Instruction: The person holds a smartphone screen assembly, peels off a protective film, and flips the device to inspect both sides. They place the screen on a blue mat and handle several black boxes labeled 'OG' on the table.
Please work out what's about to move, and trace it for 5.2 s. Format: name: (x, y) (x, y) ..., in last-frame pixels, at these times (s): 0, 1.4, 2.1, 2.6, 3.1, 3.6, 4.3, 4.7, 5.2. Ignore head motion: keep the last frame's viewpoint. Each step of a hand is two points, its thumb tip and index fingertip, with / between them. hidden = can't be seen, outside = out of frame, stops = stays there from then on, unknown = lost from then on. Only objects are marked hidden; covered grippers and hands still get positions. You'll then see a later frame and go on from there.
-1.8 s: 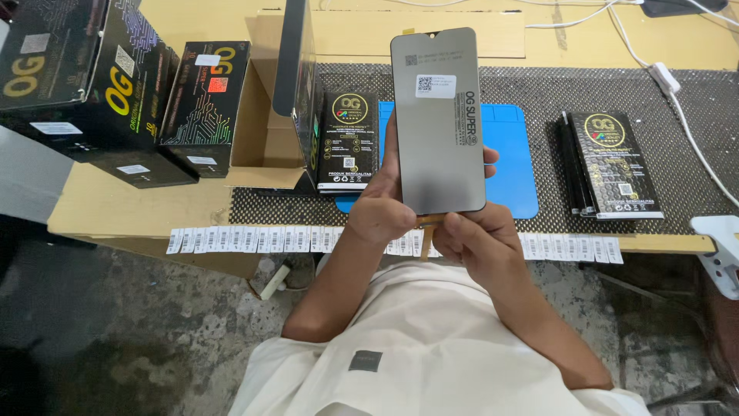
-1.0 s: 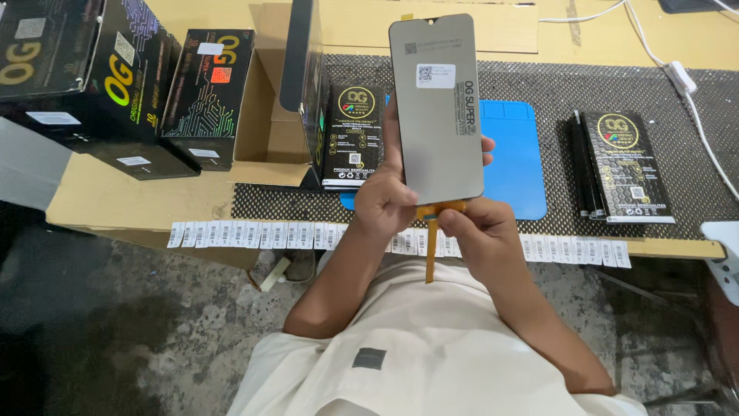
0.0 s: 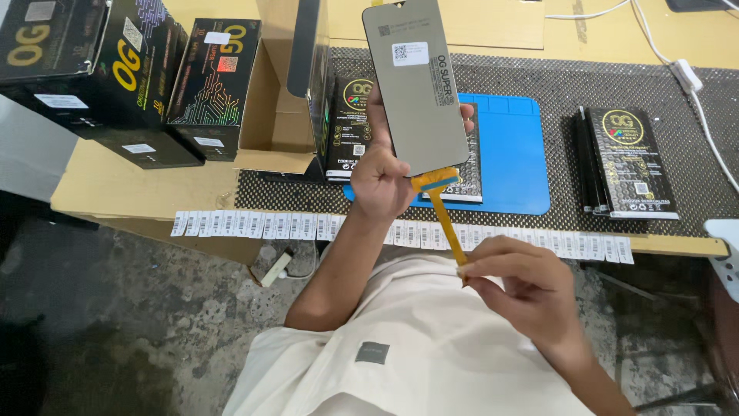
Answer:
smartphone screen assembly: (416, 87) (450, 128) (441, 121) (439, 120) (441, 125) (450, 124) (460, 113) (481, 132) (518, 185)
left hand: (412, 168)/(391, 89) (436, 224)/(431, 121) (463, 226)/(429, 111) (467, 225)/(427, 111) (460, 233)/(422, 117) (456, 194)/(434, 113) (466, 200)/(423, 110) (464, 218)/(451, 119) (475, 258)/(491, 157)
right hand: (469, 286)/(467, 279) (473, 243)/(478, 227) (472, 225)/(472, 199) (483, 214)/(471, 201) (474, 213)/(463, 199) (499, 201)/(491, 188) (451, 199)/(515, 142) (480, 241)/(487, 221) (559, 164)/(549, 167)

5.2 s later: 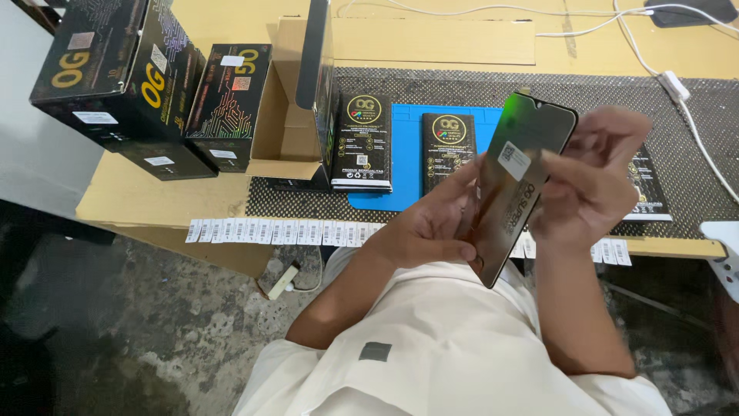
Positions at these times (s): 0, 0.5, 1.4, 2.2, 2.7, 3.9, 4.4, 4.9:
smartphone screen assembly: (515, 187) (520, 192) (459, 130) (475, 134) (467, 153) (457, 196) (498, 168) (462, 131)
left hand: (476, 258)/(489, 163) (476, 258)/(493, 163) (456, 203)/(434, 119) (479, 231)/(491, 220) (482, 252)/(484, 248) (464, 152)/(462, 124) (442, 224)/(480, 224) (399, 174)/(401, 165)
right hand: (552, 165)/(543, 169) (590, 154)/(521, 104) (459, 161)/(507, 92) (480, 161)/(467, 121) (471, 181)/(462, 140) (459, 220)/(470, 139) (490, 171)/(494, 152) (554, 148)/(539, 130)

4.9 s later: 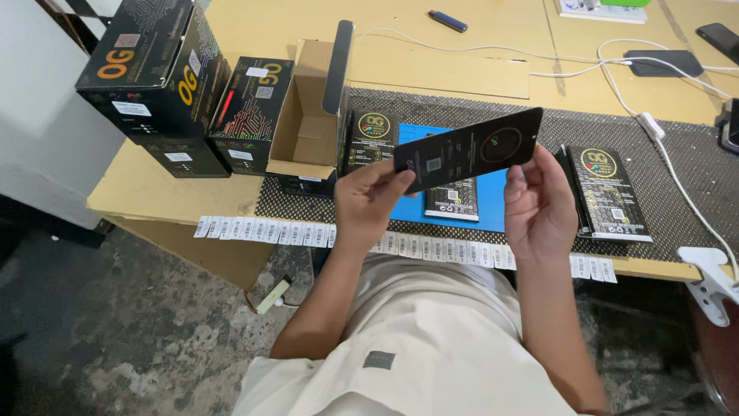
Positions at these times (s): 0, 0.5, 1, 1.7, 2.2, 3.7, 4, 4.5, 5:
smartphone screen assembly: (468, 150) (486, 146) (492, 128) (456, 118) (485, 122) (496, 174) (490, 176) (484, 179) (490, 181)
clear printed protective film: (468, 150) (486, 146) (492, 128) (436, 166) (473, 209) (492, 243) (486, 247) (483, 250) (473, 249)
left hand: (410, 185)/(413, 176) (439, 201)/(435, 172) (461, 204)/(451, 181) (442, 183)/(426, 157) (431, 191)/(428, 178) (424, 216)/(423, 178) (417, 216)/(406, 161) (413, 219)/(402, 159) (412, 210)/(402, 159)
right hand: (548, 171)/(535, 155) (562, 154)/(564, 147) (572, 105)/(568, 108) (450, 211)/(451, 215) (528, 242)/(527, 241) (576, 240)/(565, 246) (567, 242)/(560, 249) (564, 246)/(559, 251) (565, 252)/(556, 255)

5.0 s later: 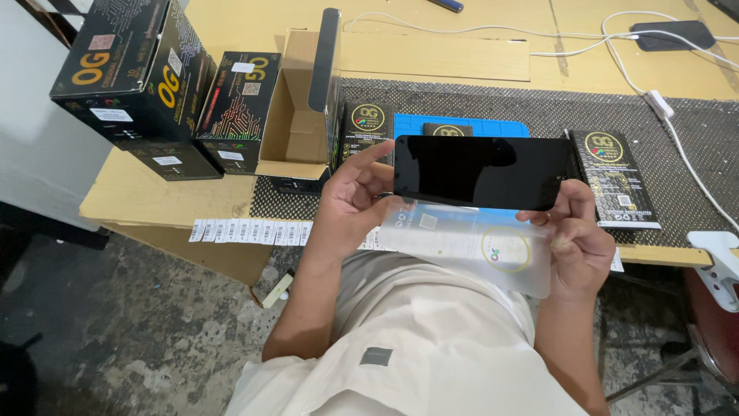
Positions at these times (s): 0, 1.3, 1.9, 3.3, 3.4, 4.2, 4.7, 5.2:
smartphone screen assembly: (483, 172) (478, 173) (483, 183) (473, 207) (471, 209) (482, 210) (487, 227) (473, 213)
clear printed protective film: (466, 244) (489, 175) (483, 183) (473, 203) (471, 205) (485, 194) (503, 194) (484, 210)
left hand: (402, 207)/(390, 153) (408, 206)/(398, 150) (406, 205)/(404, 154) (406, 205)/(418, 182) (406, 199)/(419, 186) (414, 206)/(424, 211) (425, 216)/(440, 217) (414, 205)/(422, 212)
right hand: (562, 244)/(553, 247) (567, 208)/(566, 209) (569, 214)/(574, 204) (556, 229)/(554, 234) (554, 226)/(552, 228) (568, 185)/(567, 187) (583, 162)/(583, 159) (584, 225)/(576, 225)

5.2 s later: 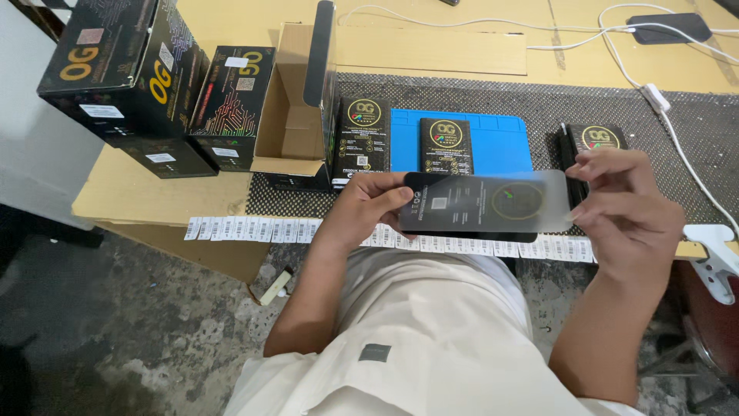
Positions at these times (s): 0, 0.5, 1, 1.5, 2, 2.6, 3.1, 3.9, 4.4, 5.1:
smartphone screen assembly: (473, 207) (467, 175) (470, 133) (456, 124) (454, 119) (480, 133) (488, 137) (433, 130) (432, 139) (452, 143)
clear printed protective film: (485, 203) (474, 176) (470, 133) (456, 124) (454, 119) (480, 133) (488, 137) hidden hidden hidden
white barcode sticker: (613, 250) (613, 250) (613, 250) (613, 250) (613, 250) (613, 250) (613, 250) (613, 250) (595, 247) (565, 243)
left hand: (414, 199)/(422, 206) (405, 184)/(419, 167) (427, 189)/(419, 163) (417, 185)/(406, 162) (440, 192)/(419, 177) (452, 207)/(432, 186) (455, 214)/(437, 186) (422, 216)/(436, 148) (420, 226)/(437, 157) (432, 229)/(455, 164)
right hand: (586, 218)/(578, 218) (608, 194)/(611, 199) (439, 257)/(432, 180) (552, 149)/(536, 112) (442, 189)/(440, 180) (482, 169)/(468, 166) (486, 185)/(480, 160) (450, 282)/(436, 237) (628, 279)/(626, 289) (572, 262)/(572, 269)

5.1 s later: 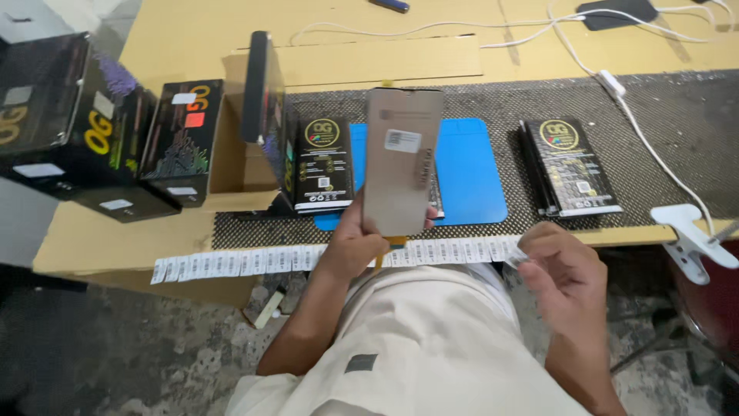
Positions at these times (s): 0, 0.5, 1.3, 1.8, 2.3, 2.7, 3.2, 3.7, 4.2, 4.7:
smartphone screen assembly: (401, 162) (431, 180) (425, 174) (418, 166) (418, 165) (411, 169) (333, 135) (362, 142) (441, 159) (528, 143)
clear printed protective film: hidden hidden hidden hidden hidden hidden hidden hidden (441, 159) (528, 143)
white barcode sticker: (515, 255) (410, 201) (409, 193) (394, 187) (394, 186) (384, 184) (316, 149) (346, 155) hidden hidden
left hand: (393, 249)/(407, 183) (413, 271)/(427, 203) (406, 254)/(422, 195) (416, 250)/(423, 187) (405, 254)/(418, 191) (393, 257)/(410, 182) (341, 211)/(362, 161) (377, 218)/(380, 178) (413, 233)/(411, 164) (450, 258)/(443, 229)
right hand: (528, 271)/(531, 276) (402, 204)/(433, 208) (403, 202)/(426, 195) (447, 156)/(496, 139) (424, 183)/(460, 99) (428, 184)/(469, 104) (392, 269)/(401, 181) (409, 249)/(413, 161) (431, 201)/(432, 168) (520, 180)/(529, 161)

